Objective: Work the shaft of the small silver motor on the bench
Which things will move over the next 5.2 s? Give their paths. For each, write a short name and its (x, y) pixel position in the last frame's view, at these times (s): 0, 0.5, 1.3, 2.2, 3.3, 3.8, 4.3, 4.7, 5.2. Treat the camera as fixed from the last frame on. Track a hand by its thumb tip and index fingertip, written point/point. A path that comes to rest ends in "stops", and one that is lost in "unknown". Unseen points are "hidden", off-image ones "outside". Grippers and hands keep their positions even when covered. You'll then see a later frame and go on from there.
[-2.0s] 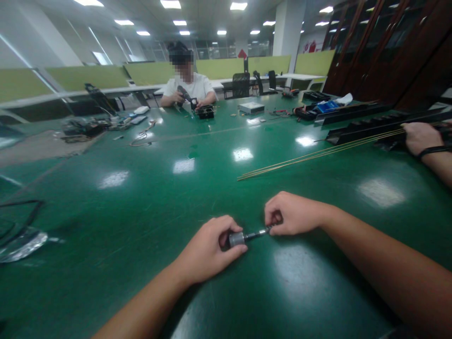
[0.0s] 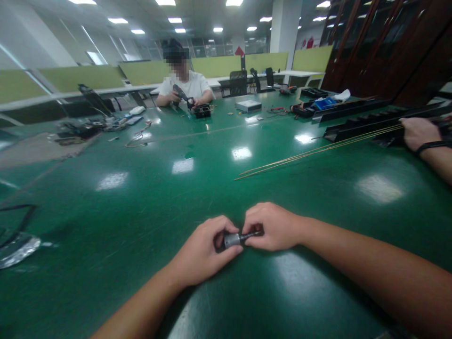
right hand: (248, 243)/(245, 240) (258, 241)/(256, 238) (260, 242)/(259, 237) (245, 242)/(242, 238) (252, 241)/(250, 239) (256, 239)/(256, 237) (267, 232)/(266, 230) (267, 234)/(266, 232) (241, 241)/(239, 235)

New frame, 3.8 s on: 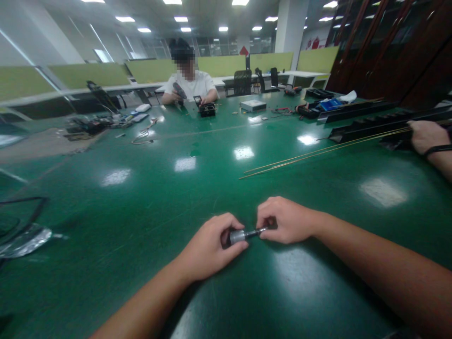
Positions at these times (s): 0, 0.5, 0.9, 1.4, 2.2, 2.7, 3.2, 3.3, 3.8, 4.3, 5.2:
right hand: (262, 236)/(262, 234) (273, 230)/(272, 228) (273, 232)/(272, 230) (247, 237)/(245, 232) (259, 236)/(257, 233) (271, 230)/(270, 227) (274, 229)/(272, 226) (274, 230)/(271, 226) (275, 232)/(272, 227) (275, 233)/(272, 228) (249, 236)/(248, 232)

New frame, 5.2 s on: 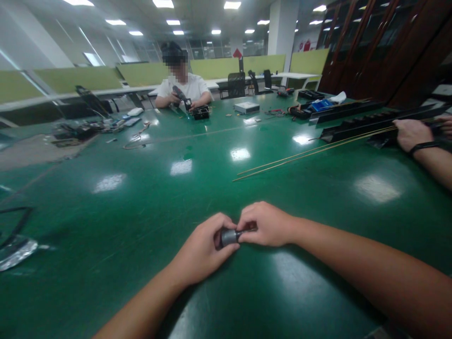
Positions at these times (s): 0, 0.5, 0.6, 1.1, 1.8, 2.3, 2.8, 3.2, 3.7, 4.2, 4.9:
right hand: (242, 240)/(240, 235) (243, 240)/(240, 235) (243, 240)/(241, 234) (243, 240)/(241, 235) (256, 237)/(255, 234) (260, 233)/(258, 231) (264, 228)/(262, 228) (260, 234)/(258, 232) (241, 239)/(239, 235) (243, 241)/(241, 238) (257, 238)/(255, 236)

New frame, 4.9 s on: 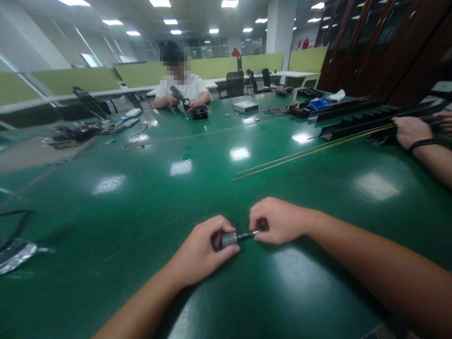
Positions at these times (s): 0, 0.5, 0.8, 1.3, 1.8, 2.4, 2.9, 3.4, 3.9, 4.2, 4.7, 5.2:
left hand: (237, 247)/(233, 238) (236, 247)/(233, 239) (235, 247)/(233, 237) (235, 243)/(235, 235) (233, 245)/(232, 236) (234, 246)/(234, 236) (234, 246)/(233, 236) (234, 240)/(236, 232) (233, 246)/(236, 234) (235, 236)/(237, 234) (235, 239)/(237, 235) (236, 243)/(236, 236)
right hand: (257, 238)/(255, 236) (267, 234)/(264, 230) (240, 242)/(239, 237) (241, 240)/(238, 235) (242, 239)/(238, 235) (257, 232)/(254, 230) (264, 231)/(262, 227) (240, 240)/(238, 235) stops

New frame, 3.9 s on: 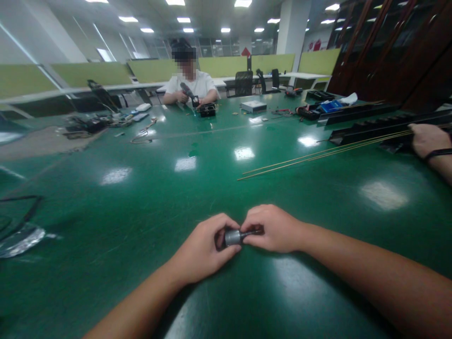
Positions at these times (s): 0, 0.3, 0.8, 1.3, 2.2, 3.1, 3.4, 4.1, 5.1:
small silver motor with shaft: (234, 237) (233, 235) (233, 236) (233, 237) (233, 238) (234, 238) (232, 237) (229, 229) (232, 229)
left hand: (236, 246)/(239, 234) (239, 237)/(241, 234) (239, 240)/(240, 235) (239, 244)/(239, 236) (239, 244)/(237, 237) (240, 243)/(238, 236) (238, 242)/(237, 235) (237, 234)/(235, 229) (238, 232)/(238, 229)
right hand: (246, 241)/(243, 237) (245, 241)/(243, 237) (245, 242)/(242, 238) (247, 242)/(244, 238) (259, 238)/(255, 236) (273, 229)/(269, 227) (255, 234)/(255, 232) (253, 229)/(248, 222) (245, 234)/(241, 230)

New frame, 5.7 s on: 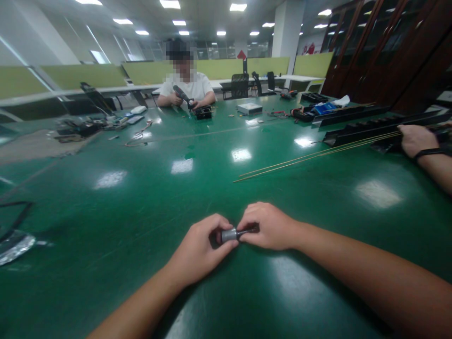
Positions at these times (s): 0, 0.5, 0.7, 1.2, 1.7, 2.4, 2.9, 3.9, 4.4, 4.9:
right hand: (242, 239)/(240, 235) (247, 239)/(247, 235) (251, 238)/(250, 235) (267, 231)/(265, 228) (248, 238)/(246, 233) (244, 239)/(241, 234) (244, 239)/(243, 235) (266, 230)/(262, 228) (265, 233)/(262, 229) (254, 236)/(251, 232)

